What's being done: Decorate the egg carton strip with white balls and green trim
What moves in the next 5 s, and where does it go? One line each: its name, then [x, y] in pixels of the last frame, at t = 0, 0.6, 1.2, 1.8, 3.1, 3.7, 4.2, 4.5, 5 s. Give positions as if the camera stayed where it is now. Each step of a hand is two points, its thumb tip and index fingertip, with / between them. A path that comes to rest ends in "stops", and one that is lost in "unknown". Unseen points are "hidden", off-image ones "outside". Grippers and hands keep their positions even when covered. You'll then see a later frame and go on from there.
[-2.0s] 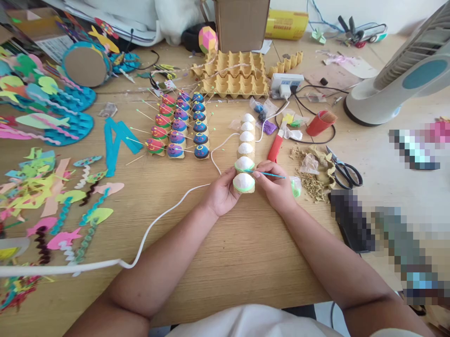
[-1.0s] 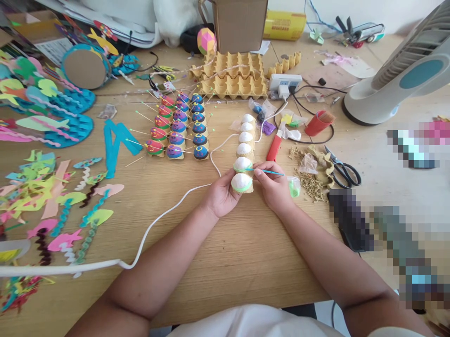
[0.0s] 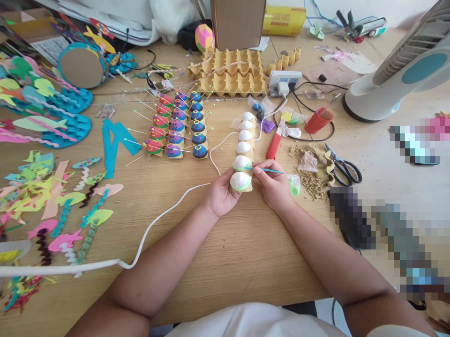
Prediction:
right hand: [253, 168]/[257, 169] [255, 168]/[259, 169] [256, 166]/[260, 169] [258, 166]/[261, 168] [259, 164]/[262, 167] stops

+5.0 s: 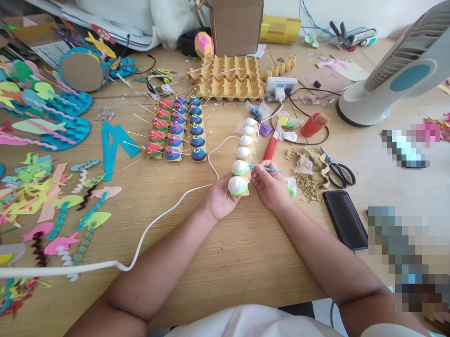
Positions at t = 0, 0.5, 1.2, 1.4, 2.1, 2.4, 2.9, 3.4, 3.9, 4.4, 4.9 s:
left hand: [234, 174]/[242, 164] [236, 175]/[244, 163] [236, 170]/[242, 167] [236, 170]/[243, 168] [237, 169]/[243, 168] [238, 169]/[243, 169] [237, 168]/[243, 168] [236, 168]/[242, 169] [234, 166]/[239, 167] [234, 167]/[236, 169] [242, 173]/[244, 173]

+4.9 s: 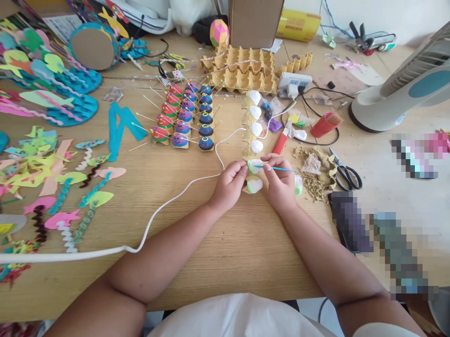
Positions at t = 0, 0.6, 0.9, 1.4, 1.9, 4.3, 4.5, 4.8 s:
left hand: [250, 166]/[252, 166] [256, 170]/[257, 171] [254, 171]/[257, 171] stops

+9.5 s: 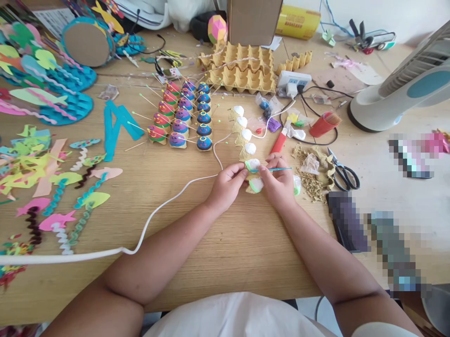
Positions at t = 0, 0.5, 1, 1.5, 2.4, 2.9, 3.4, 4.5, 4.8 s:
egg carton strip with white balls: [247, 147] [247, 147] [248, 148] [249, 147] [251, 145] [254, 142] [256, 140] [250, 146] [249, 148]

